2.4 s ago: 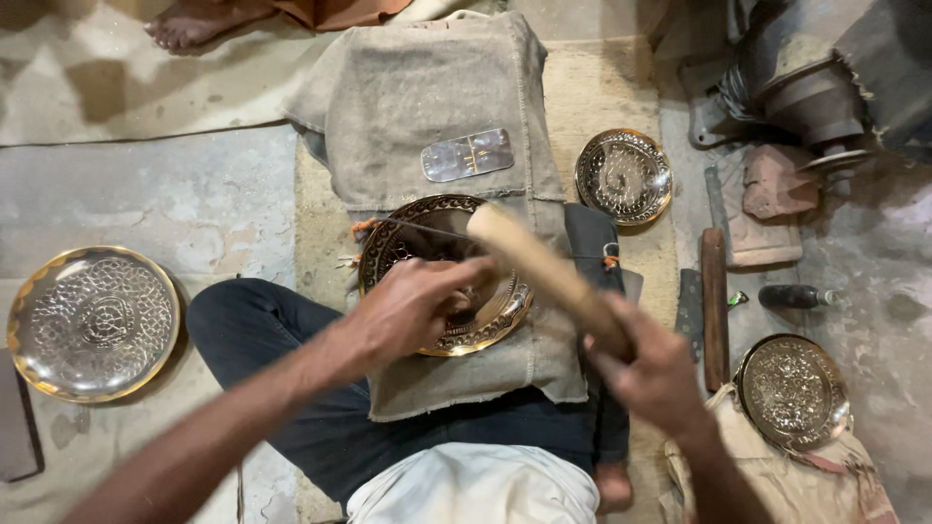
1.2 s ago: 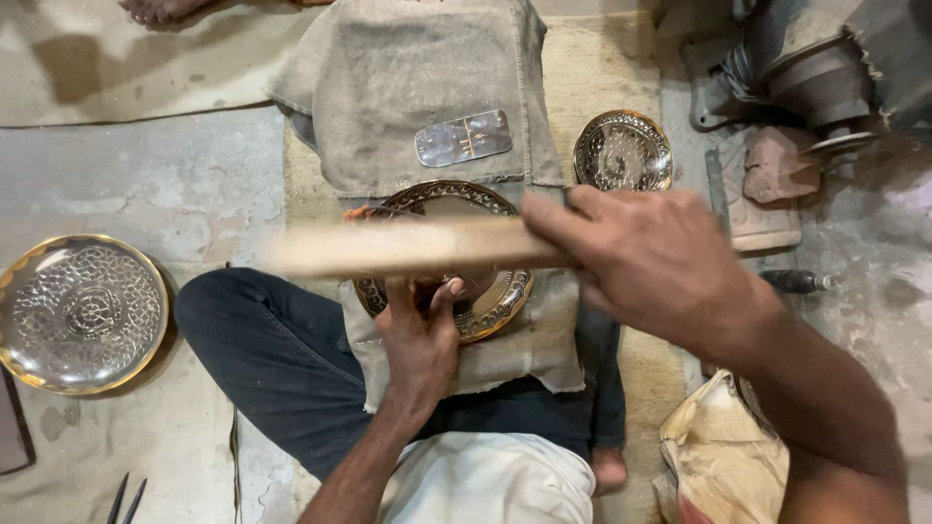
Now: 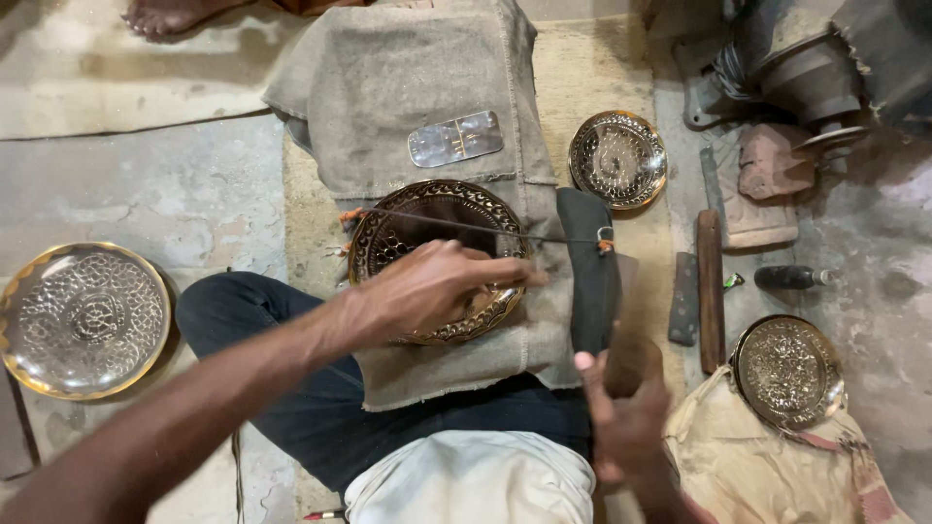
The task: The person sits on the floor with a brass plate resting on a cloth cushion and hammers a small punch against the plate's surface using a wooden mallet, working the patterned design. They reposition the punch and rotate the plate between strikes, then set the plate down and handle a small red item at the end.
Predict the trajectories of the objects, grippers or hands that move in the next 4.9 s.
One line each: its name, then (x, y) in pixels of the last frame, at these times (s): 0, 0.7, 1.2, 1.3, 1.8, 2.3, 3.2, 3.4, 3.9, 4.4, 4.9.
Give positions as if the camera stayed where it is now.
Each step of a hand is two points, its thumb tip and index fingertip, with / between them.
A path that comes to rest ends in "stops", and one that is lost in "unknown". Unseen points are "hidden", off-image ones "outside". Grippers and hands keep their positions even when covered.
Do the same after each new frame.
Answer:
wooden mallet stick: (629, 332) (569, 339) (572, 326) (633, 337) (531, 243) (537, 210) (445, 242) (447, 244) (445, 234) (546, 164) (537, 238)
small metal punch: (513, 282) (516, 308) (517, 299) (525, 291) (463, 257) (466, 262) (410, 295) (411, 294) (425, 284) (448, 262) (484, 264)
left hand: (475, 287)/(540, 266) (492, 304)/(537, 311) (480, 286)/(543, 292) (470, 285)/(537, 282) (440, 282)/(480, 231) (429, 293)/(465, 239) (438, 294)/(418, 278) (443, 293)/(418, 275) (438, 290)/(430, 258) (445, 287)/(449, 241) (457, 294)/(494, 249)
right hand: (577, 360)/(618, 324) (542, 389)/(579, 362) (556, 385)/(589, 361) (563, 376)/(590, 355) (604, 306)/(602, 241) (594, 260)/(609, 222) (558, 223)/(531, 190) (558, 230)/(536, 199) (559, 221)/(551, 198) (601, 248)/(586, 220) (579, 300)/(586, 263)

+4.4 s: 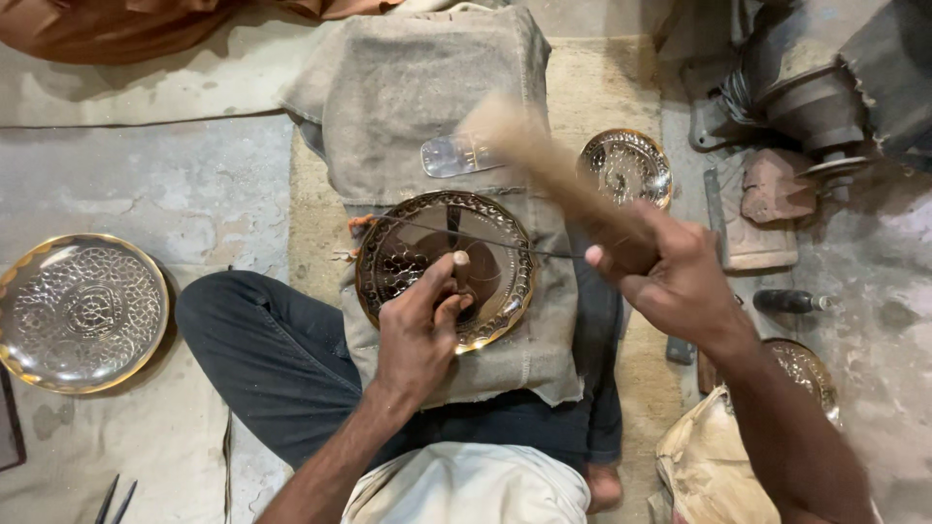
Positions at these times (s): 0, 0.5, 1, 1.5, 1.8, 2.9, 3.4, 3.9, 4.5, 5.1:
wooden mallet stick: (561, 182) (546, 254) (607, 350) (623, 322) (578, 282) (490, 221) (451, 240) (535, 240) (617, 255) (600, 283)
small metal punch: (457, 274) (493, 278) (522, 320) (500, 249) (504, 268) (435, 266) (413, 286) (472, 271) (499, 271) (492, 276)
left hand: (452, 298)/(459, 253) (464, 306)/(504, 263) (483, 314)/(538, 310) (474, 274)/(523, 239) (475, 287)/(526, 254) (430, 283)/(443, 245) (429, 290)/(422, 264) (431, 301)/(476, 256) (462, 289)/(513, 253) (456, 294)/(504, 263)
right hand: (612, 268)/(598, 239) (585, 317)/(594, 281) (552, 391)/(585, 364) (579, 363)/(606, 362) (578, 327)/(606, 311) (594, 241)/(573, 208) (557, 246)/(539, 213) (598, 287)/(583, 233) (577, 340)/(612, 287) (567, 358)/(608, 302)

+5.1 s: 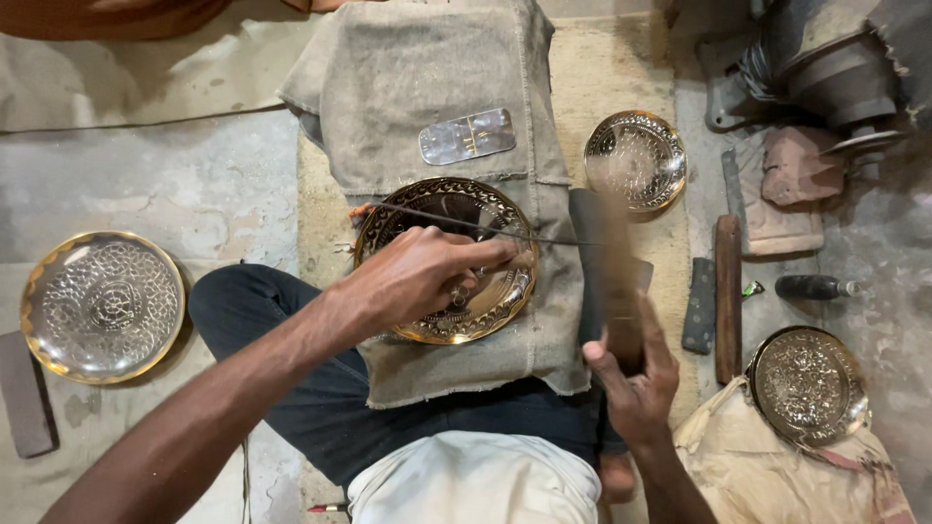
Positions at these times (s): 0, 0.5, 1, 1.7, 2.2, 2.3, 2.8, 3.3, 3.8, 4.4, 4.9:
wooden mallet stick: (617, 269) (516, 218) (444, 251) (521, 201) (537, 225) (494, 232) (472, 222) (548, 195) (558, 258) (472, 201) (384, 229)
small metal punch: (504, 263) (464, 252) (406, 281) (477, 257) (411, 256) (418, 263) (436, 265) (485, 256) (496, 272) (437, 255) (414, 281)
left hand: (467, 283)/(516, 251) (429, 282)/(465, 238) (437, 284)/(415, 269) (446, 282)/(476, 238) (437, 277)/(414, 244) (438, 277)/(413, 244) (446, 272)/(439, 230) (448, 285)/(490, 234) (459, 289)/(511, 245) (440, 278)/(434, 233) (443, 279)/(409, 253)
right hand: (583, 348)/(626, 289) (583, 310)/(609, 228) (550, 306)/(507, 235) (577, 312)/(601, 231) (587, 326)/(617, 250) (577, 312)/(593, 239) (554, 292)/(541, 209) (592, 307)/(611, 236) (586, 344)/(615, 290) (564, 282)/(561, 210) (527, 290)/(487, 220)

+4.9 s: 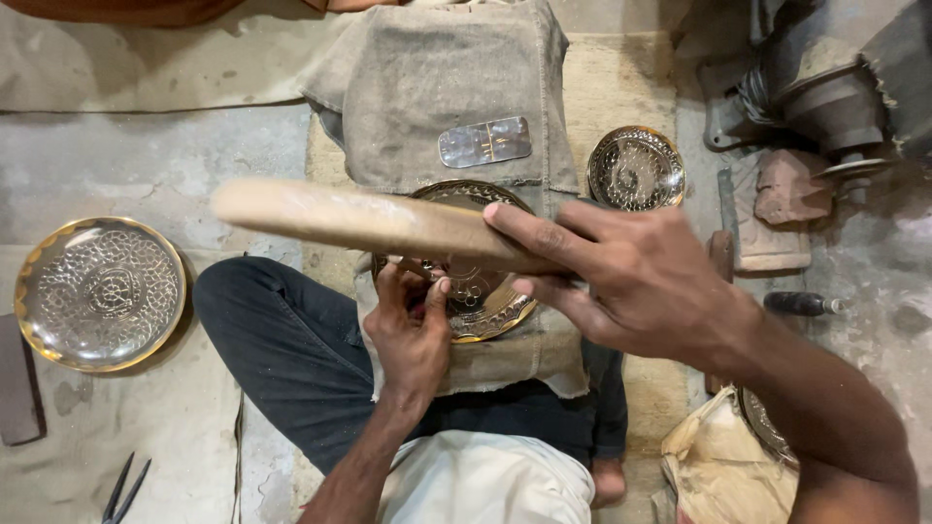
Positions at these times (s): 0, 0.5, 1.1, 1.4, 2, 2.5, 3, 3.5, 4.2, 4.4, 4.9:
wooden mallet stick: (393, 226) (470, 195) (540, 224) (553, 297) (582, 336) (593, 326) (506, 203) (469, 233) (542, 252) (541, 245) (622, 346)
small metal punch: (415, 279) (445, 264) (476, 261) (494, 280) (519, 317) (480, 273) (407, 290) (426, 297) (451, 285) (467, 276) (528, 315)
left hand: (444, 279)/(412, 251) (447, 284)/(445, 243) (440, 293)/(478, 246) (453, 304)/(519, 273) (478, 311)/(523, 305) (461, 278)/(501, 252) (439, 299)/(406, 279) (445, 300)/(431, 264) (450, 298)/(464, 259) (456, 295)/(475, 261) (481, 328)/(538, 304)
right hand: (531, 292)/(494, 222) (570, 288)/(569, 210) (582, 329)/(601, 260) (562, 384)/(597, 330) (563, 414)/(602, 376) (577, 407)/(615, 364) (591, 223)/(598, 194) (579, 215)/(576, 178) (642, 297)/(623, 242) (639, 290)/(623, 242) (597, 371)/(630, 348)

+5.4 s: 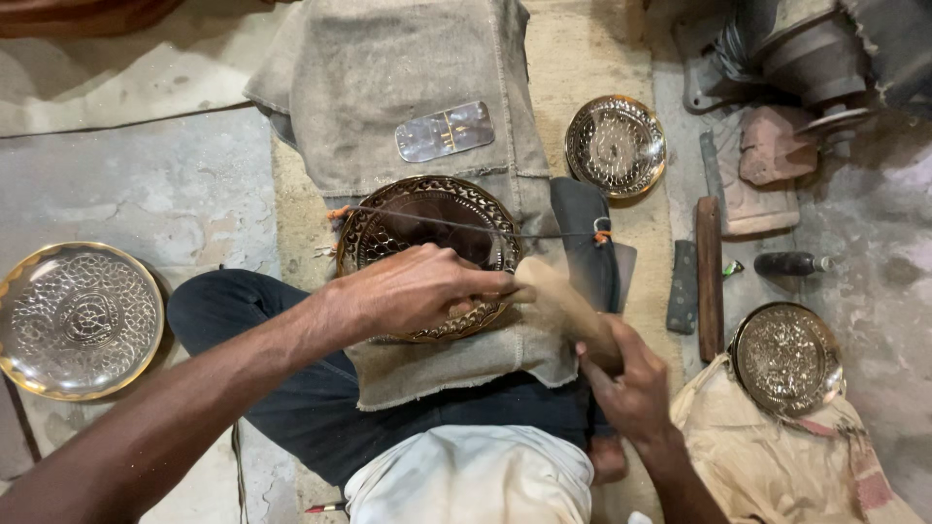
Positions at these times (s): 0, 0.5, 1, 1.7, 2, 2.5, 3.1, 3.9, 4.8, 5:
wooden mallet stick: (571, 313) (544, 264) (400, 157) (435, 210) (461, 180) (564, 280) (596, 290) (528, 239) (402, 212) (442, 188)
small metal punch: (504, 295) (456, 272) (388, 282) (402, 267) (430, 259) (480, 279) (518, 299) (450, 269) (408, 269) (432, 259)
left hand: (478, 304)/(522, 284) (441, 293)/(463, 243) (421, 294)/(389, 273) (429, 293)/(402, 254) (431, 289)/(436, 250) (447, 308)/(497, 269) (483, 305)/(538, 285) (442, 295)/(462, 256) (428, 293)/(418, 270) (438, 289)/(435, 247)
right hand: (576, 353)/(597, 320) (588, 304)/(592, 256) (521, 196)/(501, 147) (559, 208)/(534, 176) (588, 226)/(570, 200) (597, 312)/(604, 285) (600, 326)/(627, 307) (618, 256)/(602, 221) (529, 236)/(511, 175) (566, 220)/(551, 181)

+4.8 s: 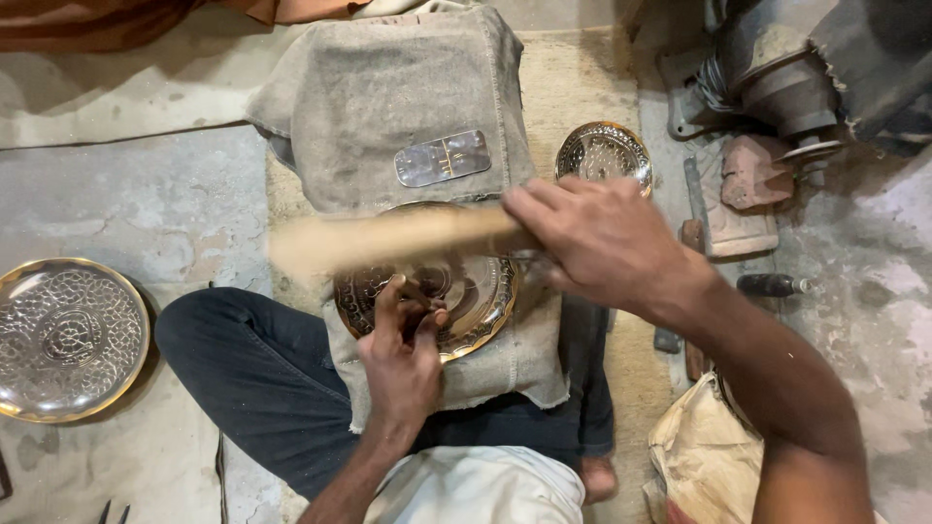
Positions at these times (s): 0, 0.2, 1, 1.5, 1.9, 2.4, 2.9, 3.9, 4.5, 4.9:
wooden mallet stick: (408, 236) (446, 212) (588, 303) (628, 310) (552, 266) (470, 235) (408, 188) (506, 255) (571, 275) (655, 348)
small metal punch: (411, 291) (435, 281) (506, 301) (516, 309) (485, 287) (433, 282) (405, 297) (450, 290) (490, 280) (525, 323)
left hand: (430, 315)/(420, 292) (440, 312)/(439, 270) (477, 312)/(523, 293) (467, 313)/(532, 301) (455, 314)/(498, 276) (429, 313)/(432, 268) (434, 307)/(402, 282) (448, 304)/(458, 269) (466, 305)/(507, 270) (464, 308)/(537, 310)
right hand: (532, 261)/(514, 201) (566, 245)/(552, 208) (587, 335)/(606, 315) (595, 314)/(612, 309) (607, 299)/(604, 261) (560, 247)/(542, 198) (525, 217)/(509, 180) (600, 277)/(582, 237) (575, 320)/(593, 287) (589, 315)/(615, 307)

